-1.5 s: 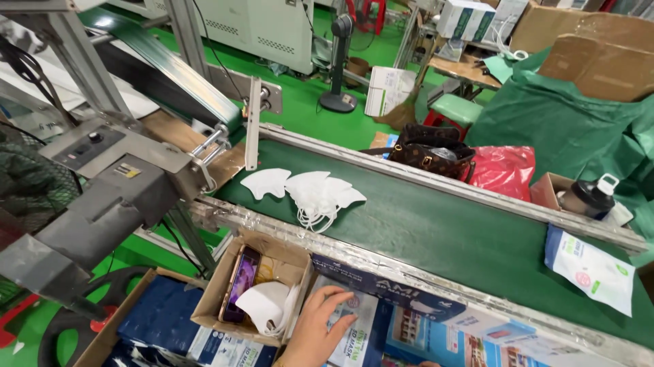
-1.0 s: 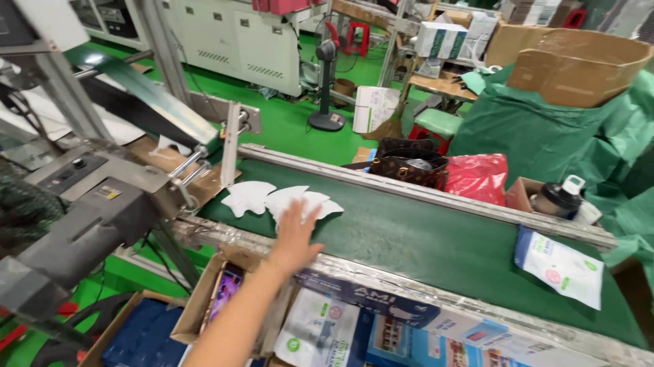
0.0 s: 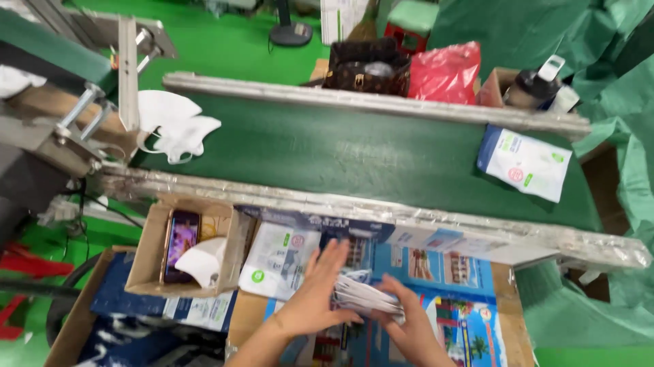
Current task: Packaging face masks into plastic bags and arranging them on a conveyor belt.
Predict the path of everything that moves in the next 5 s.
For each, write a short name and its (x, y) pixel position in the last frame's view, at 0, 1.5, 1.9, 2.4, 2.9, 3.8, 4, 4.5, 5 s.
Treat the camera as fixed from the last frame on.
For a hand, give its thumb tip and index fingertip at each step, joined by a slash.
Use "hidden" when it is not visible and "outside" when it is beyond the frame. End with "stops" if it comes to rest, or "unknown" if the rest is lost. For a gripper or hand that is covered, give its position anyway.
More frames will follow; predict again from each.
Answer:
stack of white face masks: (366, 297) (348, 328) (372, 289) (364, 299) hidden hidden hidden hidden hidden
stack of white face masks: (186, 135) (186, 135) (186, 135) (186, 135) (186, 135) (186, 135) (186, 135) (239, 130) (344, 231)
white and blue mask bag: (284, 262) (289, 261) (325, 263) (334, 321) (337, 332) (334, 332) (390, 264) (546, 179) (546, 179)
left hand: (355, 310)/(332, 240) (331, 266)/(322, 271) (345, 291)/(338, 292) (351, 298)/(345, 276) (350, 321)/(349, 308) (350, 305)/(342, 301) (322, 262)/(317, 243) (258, 160)/(243, 128) (328, 235)/(340, 229)
right hand: (379, 310)/(384, 283) (371, 334)/(368, 317) (377, 286)/(380, 278) (366, 314)/(362, 297) (378, 320)/(371, 304) (370, 319)/(374, 310) (436, 274)/(425, 272) (379, 293)/(380, 287) (408, 269)/(381, 243)

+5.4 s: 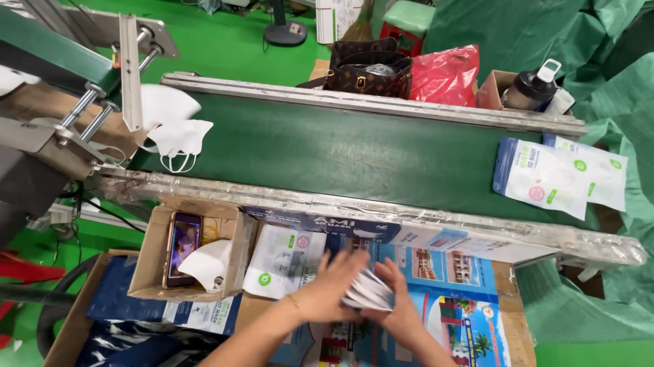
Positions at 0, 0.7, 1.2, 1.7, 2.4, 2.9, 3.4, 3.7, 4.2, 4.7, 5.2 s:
stack of white face masks: (368, 291) (483, 330) (401, 279) (353, 295) (361, 298) hidden hidden hidden hidden hidden hidden
stack of white face masks: (181, 138) (181, 138) (181, 138) (181, 138) (181, 138) (181, 138) (181, 138) (181, 138) (181, 138) (181, 138) (241, 138)
white and blue mask bag: (288, 262) (283, 267) (281, 268) (310, 265) (339, 322) (340, 336) (339, 349) (341, 337) (454, 214) (543, 183) (543, 183)
left hand: (359, 313)/(360, 248) (327, 283)/(320, 264) (323, 274)/(317, 264) (337, 293)/(326, 292) (346, 290)/(334, 258) (355, 308)/(350, 288) (355, 310)/(353, 304) (347, 302)/(340, 297) (324, 272)/(316, 248) (313, 281)/(310, 256) (241, 155)/(239, 143)
right hand: (365, 307)/(384, 262) (399, 307)/(396, 297) (398, 288)/(399, 284) (357, 293)/(359, 281) (361, 309)/(360, 311) (363, 328)/(355, 322) (361, 310)/(359, 303) (364, 310)/(370, 309) (456, 257)/(442, 247) (379, 289)/(380, 283) (380, 288)/(381, 285)

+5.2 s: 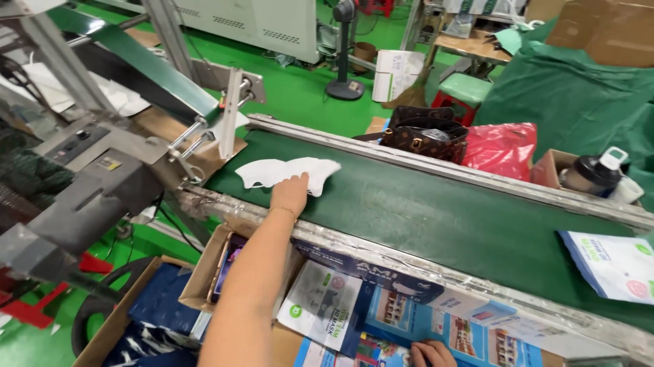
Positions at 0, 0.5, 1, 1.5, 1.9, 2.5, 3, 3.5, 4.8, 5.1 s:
stack of white face masks: (311, 173) (404, 312) (414, 348) outside outside (396, 347) (401, 342) hidden hidden hidden
white and blue mask bag: (325, 306) (325, 306) (325, 306) (322, 300) (324, 304) (361, 301) (368, 363) outside (596, 256) (596, 256)
left hand: (302, 188)/(303, 177) (385, 334)/(391, 302) outside/(409, 311) (357, 327)/(352, 306) (360, 307)/(352, 309) (373, 330)/(366, 332) (381, 327)/(381, 313) (389, 344)/(382, 338) (382, 356)/(380, 331) (380, 342)/(381, 334)
right hand: (413, 349)/(414, 345) (415, 340)/(413, 321) outside/(399, 341) outside (426, 361)/(427, 353) (398, 343)/(403, 339) outside/(386, 353) outside/(399, 362) (395, 350)/(398, 345) (400, 341)/(405, 342)

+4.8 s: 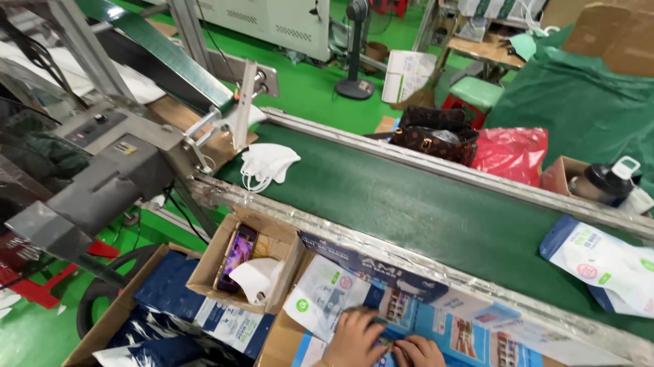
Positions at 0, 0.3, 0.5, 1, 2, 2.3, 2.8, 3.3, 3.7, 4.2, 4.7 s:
stack of white face masks: (269, 163) (269, 163) (269, 163) (269, 163) (421, 322) (414, 339) outside (431, 353) (405, 341) (417, 333) hidden
white and blue mask bag: (329, 299) (329, 299) (329, 299) (329, 299) (329, 299) (329, 299) (337, 293) (340, 291) (374, 292) (392, 339) outside
left hand: (384, 350)/(383, 325) (382, 336)/(383, 329) (383, 337)/(385, 331) (377, 254)/(375, 225) (390, 345)/(392, 285) (389, 348)/(405, 306) (365, 324)/(361, 315) (368, 306)/(358, 307) (385, 349)/(376, 339) (396, 336)/(390, 312) (395, 365)/(391, 347)

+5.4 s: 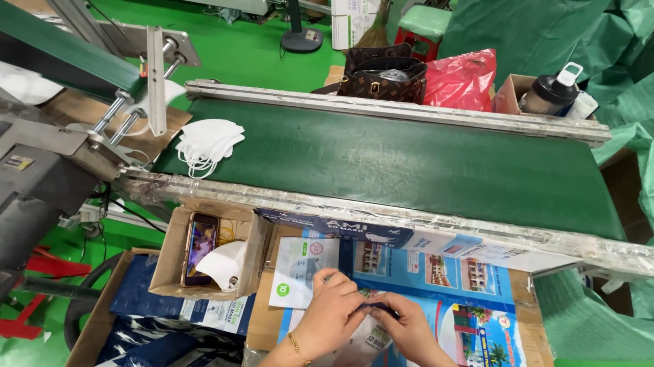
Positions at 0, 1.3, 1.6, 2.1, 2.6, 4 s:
stack of white face masks: (209, 142) (209, 142) (255, 146) (346, 201) (392, 296) (370, 305)
white and blue mask bag: (360, 336) (469, 219) (583, 177) stops
white and blue mask bag: (307, 270) (307, 270) (307, 270) (307, 270) (307, 270) (340, 266)
left hand: (365, 311)/(363, 307) (320, 234)/(308, 210) (296, 171)/(269, 128) (332, 210)/(339, 200) (374, 329)/(385, 266) (364, 285)/(355, 288)
right hand: (373, 314)/(369, 308) (468, 271)/(451, 264) (387, 307)/(389, 296) (399, 289)/(397, 272) (376, 322)/(405, 272) (375, 308)/(375, 293)

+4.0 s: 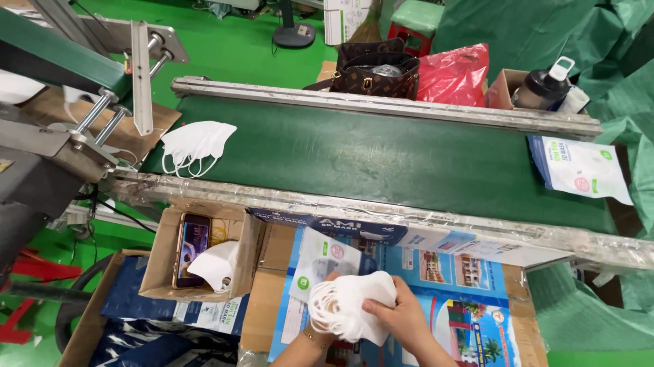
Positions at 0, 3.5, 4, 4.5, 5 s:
white and blue mask bag: (325, 267) hidden hidden (501, 128) (501, 128)
stack of empty mask bags: hidden outside (237, 286) (324, 273) (308, 255)
left hand: (354, 283)/(346, 286) (166, 349)/(117, 353) (233, 328)/(231, 295) (305, 278)/(311, 267) (301, 281)/(320, 254)

